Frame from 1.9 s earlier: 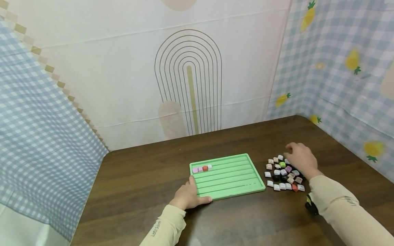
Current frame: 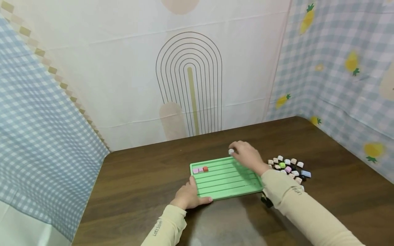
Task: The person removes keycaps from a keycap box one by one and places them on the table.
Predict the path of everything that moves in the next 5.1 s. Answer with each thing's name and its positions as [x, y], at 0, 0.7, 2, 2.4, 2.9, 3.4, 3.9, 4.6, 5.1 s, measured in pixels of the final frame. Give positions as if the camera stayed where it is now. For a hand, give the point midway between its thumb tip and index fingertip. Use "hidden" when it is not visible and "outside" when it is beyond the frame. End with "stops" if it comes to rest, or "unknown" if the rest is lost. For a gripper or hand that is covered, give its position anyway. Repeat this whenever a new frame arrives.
white keycap: [231, 152] [262, 165] stops
red keycap: [206, 169] [206, 169] [206, 169] [206, 169] [230, 149] [263, 156] [261, 160] stops
right hand: [231, 152] [262, 164] [206, 170] [207, 168] [229, 151] [262, 157] [261, 159] [214, 164] [202, 169]

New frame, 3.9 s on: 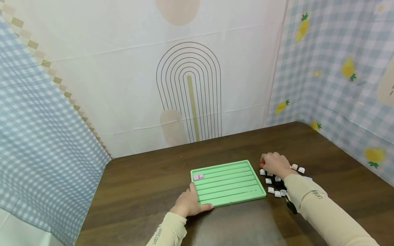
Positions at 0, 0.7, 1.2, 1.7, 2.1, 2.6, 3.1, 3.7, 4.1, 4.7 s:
pink keycap: [201, 176] [201, 176] [201, 176] [203, 173] [234, 154] [265, 163] stops
pink keycap: [196, 177] [196, 177] [196, 177] [196, 177] [196, 177] [196, 177] [196, 177] [196, 177] [196, 177] [203, 166]
right hand: [262, 163] [215, 169] [203, 175] [205, 172] [233, 154] [265, 162] [257, 157] [205, 172] [197, 175] [206, 166]

